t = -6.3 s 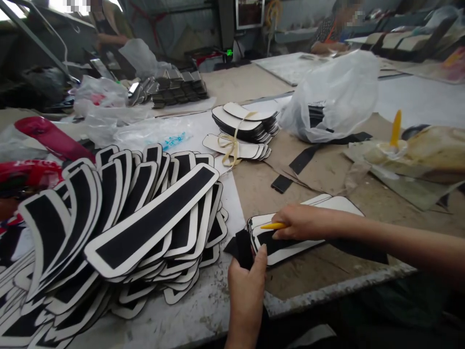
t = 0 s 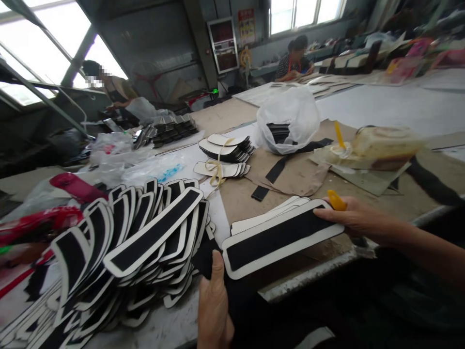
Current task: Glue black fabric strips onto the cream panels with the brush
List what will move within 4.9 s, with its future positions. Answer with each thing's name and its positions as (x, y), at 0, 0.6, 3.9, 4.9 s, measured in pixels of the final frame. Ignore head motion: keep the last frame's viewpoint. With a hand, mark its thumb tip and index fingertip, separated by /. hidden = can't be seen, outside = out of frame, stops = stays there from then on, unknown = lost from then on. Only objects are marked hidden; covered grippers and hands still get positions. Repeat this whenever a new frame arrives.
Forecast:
yellow-handled glue brush: (339, 206) (339, 203) (319, 197) (336, 233)
bunch of black fabric strips: (222, 281) (225, 279) (232, 269) (231, 270)
cream panel: (282, 238) (279, 239) (264, 196) (264, 196)
black fabric strip: (280, 238) (277, 238) (264, 196) (264, 196)
cream panel: (265, 219) (265, 219) (273, 237) (277, 248)
left hand: (219, 247)/(219, 244) (231, 251)/(221, 241) (238, 250)/(235, 269) (249, 268)/(248, 293)
right hand: (314, 214)/(328, 220) (316, 213)/(325, 218) (317, 180)/(305, 199) (320, 230)/(320, 231)

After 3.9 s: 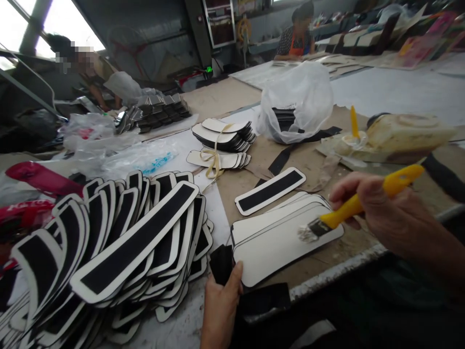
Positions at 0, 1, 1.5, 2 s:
yellow-handled glue brush: (356, 205) (366, 246) (374, 278) (418, 282)
bunch of black fabric strips: (236, 281) (234, 281) (236, 299) (226, 274)
cream panel: (285, 244) (288, 256) (295, 268) (287, 245)
left hand: (243, 260)/(239, 280) (256, 279)/(254, 307) (260, 292)/(261, 330) (251, 266)/(250, 298)
right hand: (358, 184)/(331, 204) (346, 241)/(345, 241) (361, 271)/(348, 265) (389, 275)/(379, 269)

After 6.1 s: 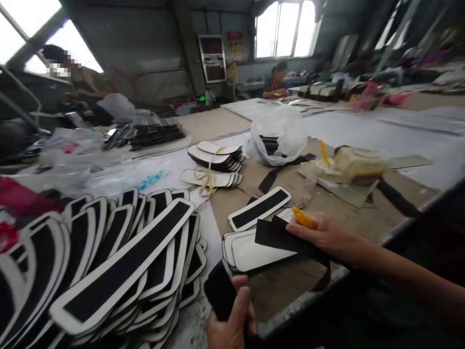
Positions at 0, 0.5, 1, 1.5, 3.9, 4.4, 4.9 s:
yellow-handled glue brush: (305, 221) (305, 245) (254, 233) (251, 238) (329, 216) (352, 212) (347, 219)
bunch of black fabric strips: (222, 292) (220, 318) (209, 265) (214, 260) hidden (213, 258) (211, 268)
cream panel: (262, 247) (262, 247) (262, 247) (262, 247) (278, 238) (291, 229) (286, 233)
black fabric strip: (291, 239) (291, 263) (274, 248) (277, 251) (275, 242) (291, 232) (287, 234)
left hand: (245, 282)/(242, 281) (225, 294)/(228, 287) (233, 251)/(220, 255) (237, 252)/(226, 250) unknown
right hand: (288, 223)/(303, 237) (285, 247)/(296, 260) (250, 245)/(259, 247) (252, 245)/(257, 248) (316, 218)/(326, 224) (322, 211)/(333, 214) unknown

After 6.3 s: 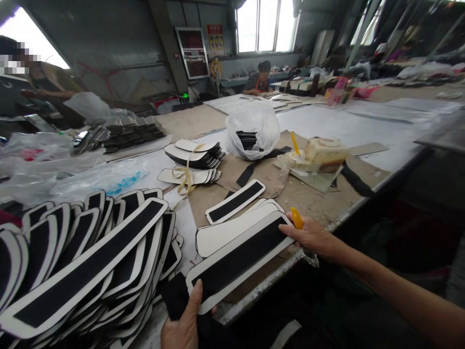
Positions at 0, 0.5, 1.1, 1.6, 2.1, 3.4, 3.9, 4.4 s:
yellow-handled glue brush: (299, 225) (308, 237) (301, 227) (293, 206) hidden (282, 211) (269, 247) (273, 239)
bunch of black fabric strips: (182, 302) (191, 302) (195, 314) (190, 288) (170, 255) (195, 277) (198, 281) (197, 282)
cream panel: (241, 260) (249, 261) (258, 248) (249, 238) (229, 202) stops
black fabric strip: (241, 259) (249, 260) (256, 248) (249, 237) (229, 202) stops
cream panel: (232, 232) (232, 232) (232, 232) (232, 232) (232, 232) (237, 239) stops
left hand: (203, 279)/(195, 282) (208, 279)/(204, 278) (208, 280)/(205, 276) (202, 261)/(199, 259) (188, 237)/(187, 247) (211, 266)/(210, 274) (213, 270)/(214, 279) unknown
right hand: (280, 226)/(282, 228) (287, 222)/(294, 231) (281, 221)/(290, 231) (274, 199)/(282, 213) unknown

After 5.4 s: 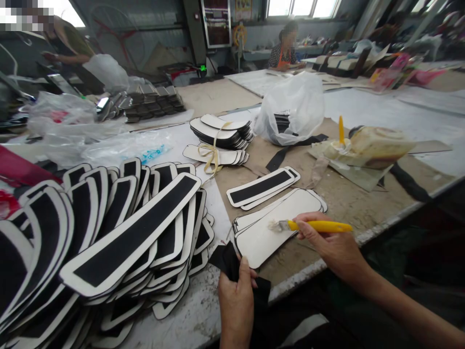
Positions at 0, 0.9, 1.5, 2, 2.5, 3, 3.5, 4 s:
yellow-handled glue brush: (312, 226) (351, 209) (322, 228) (325, 241) (308, 257) (322, 257) (330, 251) (320, 212)
bunch of black fabric strips: (232, 266) (233, 261) (233, 258) (244, 279) (283, 285) (287, 280) (288, 280) (229, 279)
black fabric strip: hidden hidden hidden hidden hidden hidden (300, 256) (313, 236)
right hand: (298, 225)/(294, 225) (335, 208)/(330, 206) (313, 227)/(306, 225) (308, 248)/(304, 259) (294, 278)/(292, 273) (301, 265)/(302, 269) (306, 245)/(306, 249) (300, 226)/(312, 229)

